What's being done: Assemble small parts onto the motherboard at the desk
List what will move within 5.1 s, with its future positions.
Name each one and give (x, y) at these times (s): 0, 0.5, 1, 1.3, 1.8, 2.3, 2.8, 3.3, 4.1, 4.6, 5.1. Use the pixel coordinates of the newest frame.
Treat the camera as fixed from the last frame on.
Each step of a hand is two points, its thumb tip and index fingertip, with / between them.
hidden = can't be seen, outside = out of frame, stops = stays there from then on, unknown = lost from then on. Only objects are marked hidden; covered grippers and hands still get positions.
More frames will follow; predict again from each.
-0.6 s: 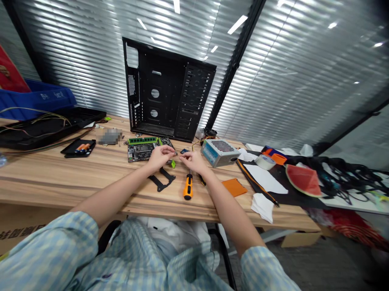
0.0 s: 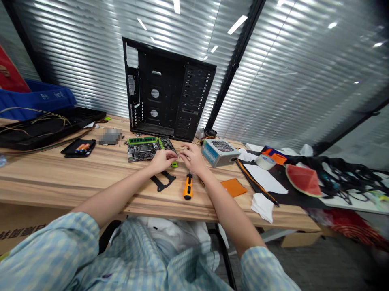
left hand: (177, 159)/(178, 159) (177, 161)/(177, 161) (178, 163)/(178, 162) (180, 163)/(181, 159) (176, 155)/(177, 154) (176, 152)/(175, 152) (174, 153)/(174, 152) (179, 162)/(178, 150) (175, 152)/(176, 151) (173, 150)/(174, 150) (178, 159)/(179, 160)
right hand: (180, 154)/(178, 155) (182, 151)/(183, 153) (185, 150)/(183, 149) (182, 153)/(180, 152) (181, 155)/(180, 153) (187, 156)/(186, 152) (182, 162)/(173, 164) (186, 156)/(177, 157) (180, 159)/(176, 153) (184, 162)/(181, 160) (184, 155)/(178, 152)

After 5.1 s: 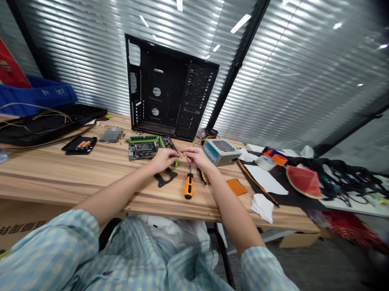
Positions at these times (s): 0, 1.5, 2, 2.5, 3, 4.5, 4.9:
right hand: (185, 154)/(179, 151) (181, 159)/(185, 157) (182, 154)/(187, 154) (179, 156)/(185, 154) (181, 154)/(187, 152) (188, 149)/(190, 150) (188, 155)/(185, 153)

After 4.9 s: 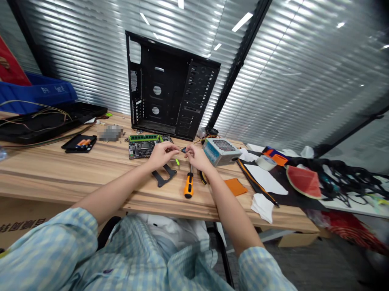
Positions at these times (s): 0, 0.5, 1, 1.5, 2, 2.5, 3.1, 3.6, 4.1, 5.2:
left hand: (179, 151)/(179, 151) (174, 151)/(176, 152) (178, 161)/(179, 153) (180, 162)/(177, 153) (183, 162)/(177, 152) (181, 153)/(173, 147) (174, 149)/(173, 147) (179, 157)/(179, 153) (177, 149)/(172, 145) (175, 149)/(173, 146)
right hand: (188, 155)/(185, 152) (182, 161)/(179, 162) unknown

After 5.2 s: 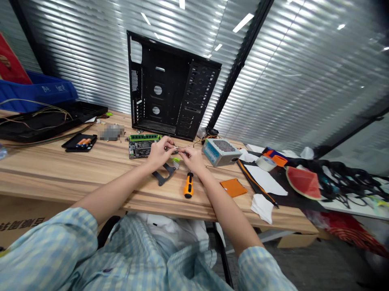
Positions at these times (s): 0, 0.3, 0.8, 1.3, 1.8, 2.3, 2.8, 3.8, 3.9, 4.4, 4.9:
small green part with thin wire: (177, 159) (175, 159) (176, 158) (179, 151) (187, 143) (192, 142) (179, 151) (174, 152) (177, 153) (180, 163) (180, 158)
left hand: (175, 149)/(173, 146) (174, 149)/(174, 149) (173, 149)/(174, 149) (175, 149)/(176, 149) (177, 147)/(177, 147) (179, 147)/(177, 147) (180, 148)/(178, 149) (175, 145)/(177, 144) (175, 146)/(177, 145) (178, 154)/(181, 155) (177, 149)/(178, 150)
right hand: (179, 153)/(177, 153) (179, 153)/(176, 153) (174, 154)/(175, 153) (175, 152)/(176, 146) (177, 150)/(186, 137) (187, 148)/(181, 142) (188, 148)/(182, 142) (183, 149)/(179, 146) (181, 151)/(177, 149) (182, 151)/(179, 152) (180, 150)/(184, 150)

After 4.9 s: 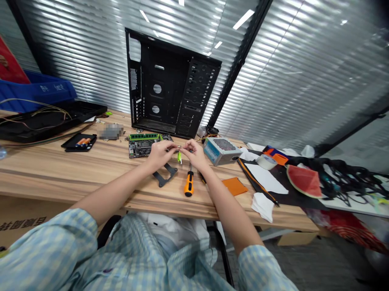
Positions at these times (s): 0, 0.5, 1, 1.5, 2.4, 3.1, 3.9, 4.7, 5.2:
small green part with thin wire: (180, 157) (176, 155) (181, 149) (187, 142) (179, 154) (178, 159) (180, 156) (177, 152) (177, 155)
right hand: (180, 149)/(184, 149) (179, 149)/(181, 152) (177, 150)/(184, 151) (182, 146)/(187, 148) (185, 150)/(185, 157) (181, 152)/(180, 156) (181, 149)/(192, 148) unknown

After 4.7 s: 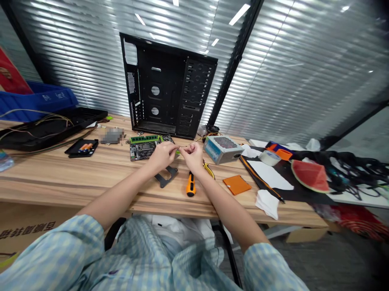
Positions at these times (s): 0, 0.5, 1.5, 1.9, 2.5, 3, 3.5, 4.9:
small green part with thin wire: (177, 153) (177, 155) (178, 162) (178, 164) (182, 162) (183, 161) (182, 161) (176, 160)
left hand: (176, 149)/(180, 150) (175, 150)/(179, 151) (177, 158)/(179, 145) (179, 159)/(181, 149) (181, 157)/(184, 156) (181, 157)/(184, 156) (182, 156)/(184, 157) (172, 155)/(177, 155)

